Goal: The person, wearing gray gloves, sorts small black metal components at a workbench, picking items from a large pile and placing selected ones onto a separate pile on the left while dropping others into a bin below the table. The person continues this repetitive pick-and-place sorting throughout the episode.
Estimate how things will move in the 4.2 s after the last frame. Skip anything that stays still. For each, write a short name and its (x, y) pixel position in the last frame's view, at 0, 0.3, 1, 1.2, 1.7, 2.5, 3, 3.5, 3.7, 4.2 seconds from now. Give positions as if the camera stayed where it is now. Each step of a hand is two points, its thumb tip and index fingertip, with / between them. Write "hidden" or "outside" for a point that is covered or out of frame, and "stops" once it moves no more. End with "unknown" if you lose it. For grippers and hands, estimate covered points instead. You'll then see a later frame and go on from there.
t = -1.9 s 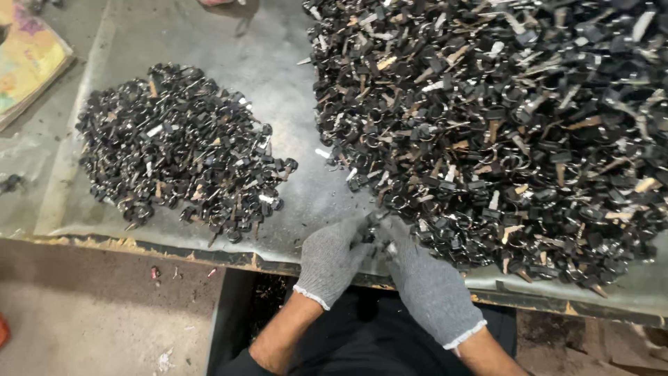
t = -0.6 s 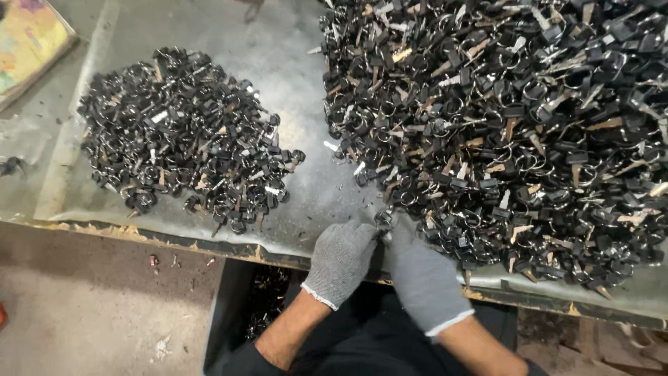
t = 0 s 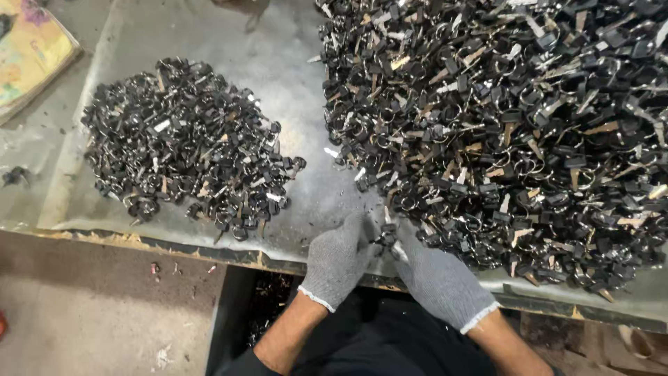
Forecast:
small metal trimming knife: (397, 249) (386, 243) (383, 240) (396, 250) (381, 247) (390, 240) (374, 267) (383, 242) (385, 246) (388, 246)
left hand: (371, 248)/(362, 228) (370, 243)/(366, 243) (370, 245)/(368, 240) (378, 242)/(373, 233) (367, 250)/(378, 235) (372, 254)/(366, 254) (375, 236)/(375, 210) (369, 248)/(370, 240) stops
right hand: (403, 264)/(406, 218) (396, 251)/(399, 223) (391, 248)/(404, 225) (392, 257)/(398, 239) (379, 261)/(390, 248) (396, 259)/(403, 242) (380, 283)/(388, 249) (383, 262)/(392, 223) (393, 265)/(400, 238) (395, 260)/(402, 227)

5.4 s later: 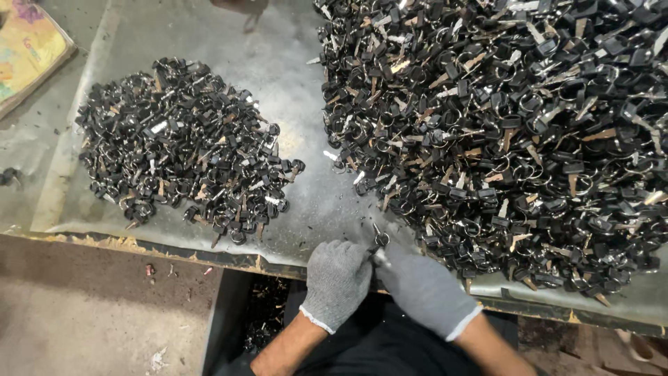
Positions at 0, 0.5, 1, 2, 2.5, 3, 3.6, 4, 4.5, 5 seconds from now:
small metal trimming knife: (380, 256) (390, 242) (415, 285) (381, 245) (385, 244) (381, 251) (382, 260) (383, 249) (374, 265) (378, 247)
black-headed keys on ring: hidden hidden (401, 273) (382, 235) (384, 236) (385, 230) (383, 244) (380, 243) hidden hidden
black-headed keys on ring: hidden hidden hidden hidden hidden hidden hidden hidden (389, 233) (375, 238)
left hand: (368, 262)/(363, 261) (359, 207)/(343, 187) (394, 289)/(396, 273) (370, 249)/(369, 244) (368, 251)/(372, 244) (363, 249)/(374, 230) (369, 258)/(364, 255) (372, 259)/(362, 263) (377, 233)/(380, 221) (365, 249)/(363, 244)
right hand: (380, 277)/(382, 265) (385, 258)/(394, 226) (406, 284)/(400, 258) (393, 254)/(400, 251) (389, 260)/(398, 253) (397, 258)/(400, 233) (398, 275)/(399, 261) (399, 259)/(406, 235) (382, 286)/(381, 255) (385, 259)/(395, 250)

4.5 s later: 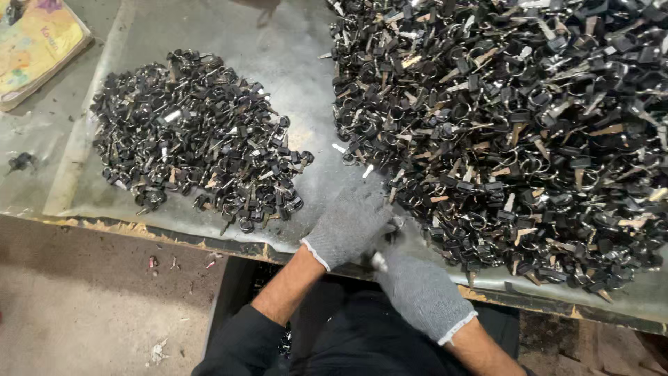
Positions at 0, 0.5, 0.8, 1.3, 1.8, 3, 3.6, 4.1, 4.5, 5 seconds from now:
small metal trimming knife: (378, 260) (383, 243) (382, 235) (393, 235) (389, 238) (389, 242) (389, 243) (389, 244) (397, 251) (390, 245)
black-headed keys on ring: (394, 229) (380, 233) (382, 221) (379, 225) (378, 225) (384, 235) (310, 213) stops
left hand: (382, 228)/(386, 216) (369, 244)/(367, 239) (369, 239)/(367, 237) (372, 244)/(369, 229) (368, 245)/(369, 232) (374, 253)/(370, 251) (405, 236)/(410, 225) (379, 248)/(377, 240) (382, 246)/(382, 229) (371, 247)/(381, 224)
right hand: (385, 281)/(385, 251) (389, 254)/(399, 246) (398, 253)/(398, 226) (394, 244)/(404, 235) (391, 256)/(395, 240) (407, 254)/(410, 231) (410, 277)/(407, 249) (393, 257)/(405, 249) (398, 265)/(401, 240) (407, 263)/(408, 251)

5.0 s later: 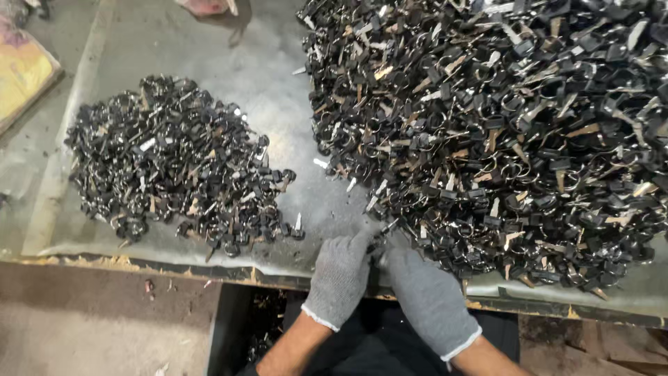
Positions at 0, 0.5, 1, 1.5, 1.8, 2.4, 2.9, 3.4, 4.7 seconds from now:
small metal trimming knife: (383, 254) (393, 260) (386, 254) (368, 288) (401, 260) (379, 251) (395, 252) (379, 256) (388, 257)
black-headed keys on ring: hidden hidden hidden (384, 259) (380, 243) (378, 241) (381, 241) (377, 230) (384, 248)
left hand: (363, 259)/(371, 234) (365, 260)/(362, 256) (371, 264)/(363, 266) (385, 257)/(396, 238) (375, 256)/(372, 240) (368, 253)/(368, 247) (366, 256)/(369, 244) (363, 257)/(373, 235) (369, 265)/(367, 264)
right hand: (401, 270)/(402, 259) (398, 277)/(408, 268) (401, 269)/(402, 255) (376, 309)/(375, 279) (401, 279)/(409, 263) (400, 268)/(399, 256) (386, 265)/(391, 251) (391, 256)/(394, 238) (387, 269)/(400, 259)

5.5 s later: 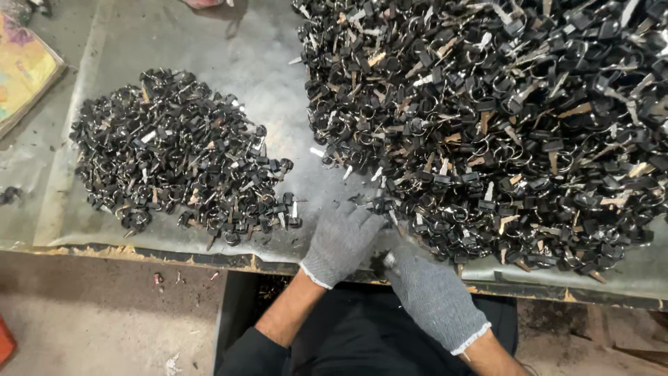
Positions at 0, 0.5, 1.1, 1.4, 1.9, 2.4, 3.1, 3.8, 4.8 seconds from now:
small metal trimming knife: (388, 258) (391, 255) (382, 241) (381, 242) (380, 236) (379, 242) (386, 246) (398, 268) (387, 244)
black-headed keys on ring: (376, 209) (373, 232) (378, 230) (376, 234) (373, 228) (373, 234) (384, 236) hidden hidden
black-headed keys on ring: hidden hidden hidden hidden hidden hidden hidden (390, 250) (382, 232)
left hand: (376, 234)/(377, 222) (366, 247)/(357, 222) (364, 244)/(366, 231) (364, 248)/(365, 241) (358, 247)/(360, 213) (359, 251)/(359, 243) (370, 255)/(370, 239) (378, 251)/(380, 238) (366, 248)/(363, 229)
right hand: (395, 275)/(400, 259) (387, 270)/(397, 253) (403, 251)/(404, 226) (395, 247)/(396, 226) (385, 255)/(386, 240) (389, 252)/(397, 225) (391, 260)/(398, 252) (401, 285)/(398, 231) (402, 257)/(400, 240)

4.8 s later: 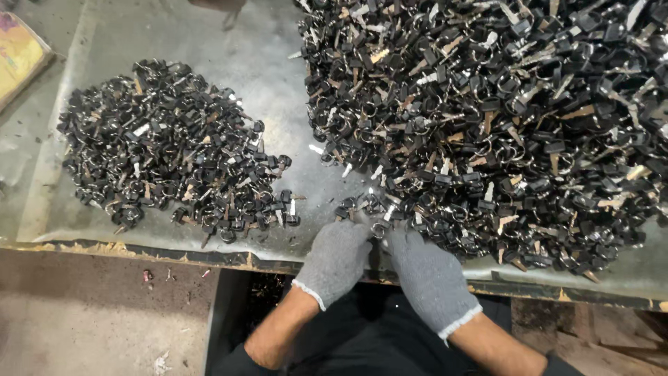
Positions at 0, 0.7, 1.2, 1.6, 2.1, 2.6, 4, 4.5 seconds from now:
small metal trimming knife: (384, 243) (382, 244) (384, 238) (382, 233) (374, 252) (388, 245) (375, 235) (369, 243)
black-headed keys on ring: (379, 231) (379, 233) (369, 233) (368, 237) (373, 245) hidden (294, 216) (294, 216)
black-headed keys on ring: (345, 208) (345, 208) (345, 208) (345, 208) (345, 208) (345, 208) (368, 227) (362, 222)
left hand: (363, 247)/(360, 227) (365, 250)/(369, 237) (356, 250)/(360, 219) (360, 254)/(360, 233) (365, 259)/(358, 259) (315, 224)/(303, 227) (358, 242)/(358, 232) (355, 247)/(364, 231)
right hand: (399, 257)/(397, 239) (390, 254)/(402, 245) (384, 255)/(381, 223) (379, 251)/(388, 237) (383, 262)/(391, 251) (391, 263)/(402, 252) (376, 255)/(383, 231) (380, 251)/(387, 242)

